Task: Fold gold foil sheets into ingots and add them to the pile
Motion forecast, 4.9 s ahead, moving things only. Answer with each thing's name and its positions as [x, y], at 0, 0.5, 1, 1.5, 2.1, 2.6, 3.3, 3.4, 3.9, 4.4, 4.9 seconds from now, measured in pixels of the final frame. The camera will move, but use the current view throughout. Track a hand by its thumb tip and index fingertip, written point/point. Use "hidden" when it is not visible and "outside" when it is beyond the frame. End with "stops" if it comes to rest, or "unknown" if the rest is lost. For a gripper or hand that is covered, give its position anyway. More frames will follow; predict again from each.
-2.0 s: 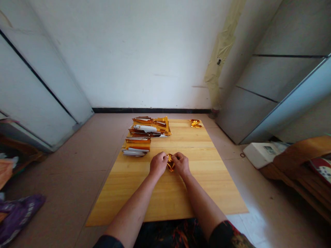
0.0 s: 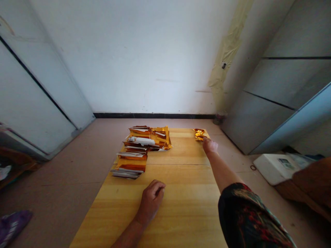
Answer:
right hand: [205, 141]/[203, 140] [207, 137]/[205, 138] [205, 137]/[204, 137] [205, 136]/[204, 136] [206, 136]/[204, 135] [204, 145]/[205, 146] [204, 142]/[205, 144] [205, 142]/[206, 143] [194, 147]/[193, 145] [151, 158]/[148, 158] [141, 173]/[142, 174]

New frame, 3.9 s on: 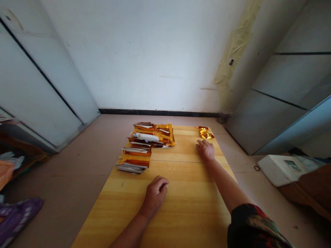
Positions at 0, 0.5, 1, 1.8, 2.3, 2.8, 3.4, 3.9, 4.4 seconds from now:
gold foil sheet with white back: hidden hidden hidden [164, 159] [170, 165] [169, 163] [167, 161] [162, 160] [167, 159]
gold foil sheet: hidden hidden hidden [163, 158] [168, 165] [163, 167] [161, 165] [147, 159] [125, 163]
left hand: [166, 184]/[169, 186] [166, 184]/[169, 186] [164, 183]/[166, 187] [165, 182]/[166, 179] [163, 177]/[161, 169] [159, 172]/[159, 172] [157, 172]/[159, 181] [140, 161]/[139, 167] [118, 166]/[120, 178]
right hand: [197, 145]/[197, 143] [155, 154]/[152, 154] [145, 168]/[146, 170] [171, 171]/[168, 172] [165, 181]/[166, 185] [166, 184]/[160, 179] [163, 181]/[160, 172] [169, 172]/[164, 172] [177, 171]/[174, 172]

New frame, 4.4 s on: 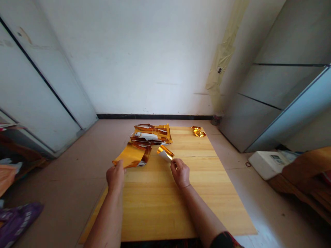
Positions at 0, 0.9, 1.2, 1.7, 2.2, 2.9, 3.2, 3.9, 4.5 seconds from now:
gold foil sheet with white back: [165, 152] [166, 159] [177, 155] [179, 168] [175, 163] [174, 172] [170, 179] [172, 171] [174, 170]
gold foil sheet: [129, 156] [137, 155] hidden hidden hidden hidden hidden hidden hidden
left hand: [123, 160]/[125, 170] [152, 168]/[150, 175] [165, 170]/[166, 158] [170, 170]/[174, 161] [165, 160]/[166, 160] [168, 167]/[164, 154] [164, 173]/[169, 160] [169, 187]/[173, 179] [170, 179]/[172, 177]
right hand: [174, 162]/[172, 163] [173, 168]/[171, 171] [177, 162]/[178, 164] [178, 172]/[178, 171] [176, 173]/[177, 172] [168, 187]/[168, 194] [176, 181]/[175, 181] [175, 178]/[174, 165] [180, 183]/[176, 176]

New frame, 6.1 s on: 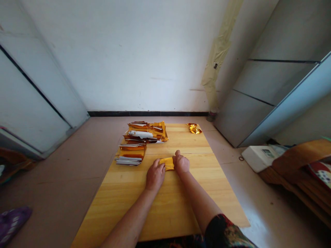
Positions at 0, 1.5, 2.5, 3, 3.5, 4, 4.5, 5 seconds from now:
left hand: [163, 167]/[165, 165] [164, 168]/[168, 163] [163, 166]/[167, 160] [163, 165]/[167, 159] [163, 165]/[167, 159] [163, 165]/[167, 159] [164, 166]/[169, 160] [162, 162]/[164, 157]
right hand: [175, 156]/[176, 156] [176, 155]/[176, 156] [176, 157]/[177, 156] [177, 156]/[176, 156] [183, 155]/[182, 156] [175, 164]/[179, 155] [173, 162]/[171, 157] [171, 165]/[169, 162]

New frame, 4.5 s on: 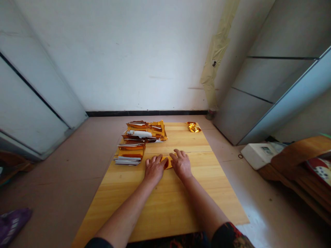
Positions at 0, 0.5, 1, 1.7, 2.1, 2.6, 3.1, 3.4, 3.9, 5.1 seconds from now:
right hand: [172, 161]/[170, 156] [170, 164]/[168, 161] [170, 164]/[168, 160] [178, 164]/[174, 160] [167, 166]/[171, 155] [172, 167]/[174, 156] [179, 168]/[177, 155] [182, 167]/[177, 156] [175, 164]/[179, 154] [173, 169]/[173, 164]

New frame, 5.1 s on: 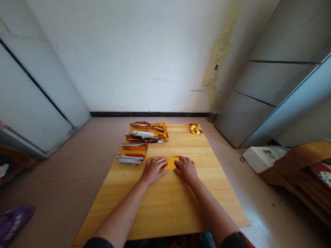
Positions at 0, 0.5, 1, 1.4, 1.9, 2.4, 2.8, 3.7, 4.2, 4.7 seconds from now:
left hand: [165, 170]/[168, 162] [164, 168]/[168, 163] [165, 169]/[168, 163] [166, 170]/[168, 163] [166, 170]/[168, 162] [164, 167]/[166, 166] [162, 163]/[165, 163] [162, 160]/[164, 153] [162, 160]/[165, 158] [165, 162]/[166, 164]
right hand: [175, 169]/[174, 164] [176, 168]/[174, 163] [176, 169]/[175, 161] [178, 168]/[180, 169] [177, 166]/[179, 168] [177, 166]/[178, 166] [177, 160]/[178, 163] [176, 156]/[176, 158] stops

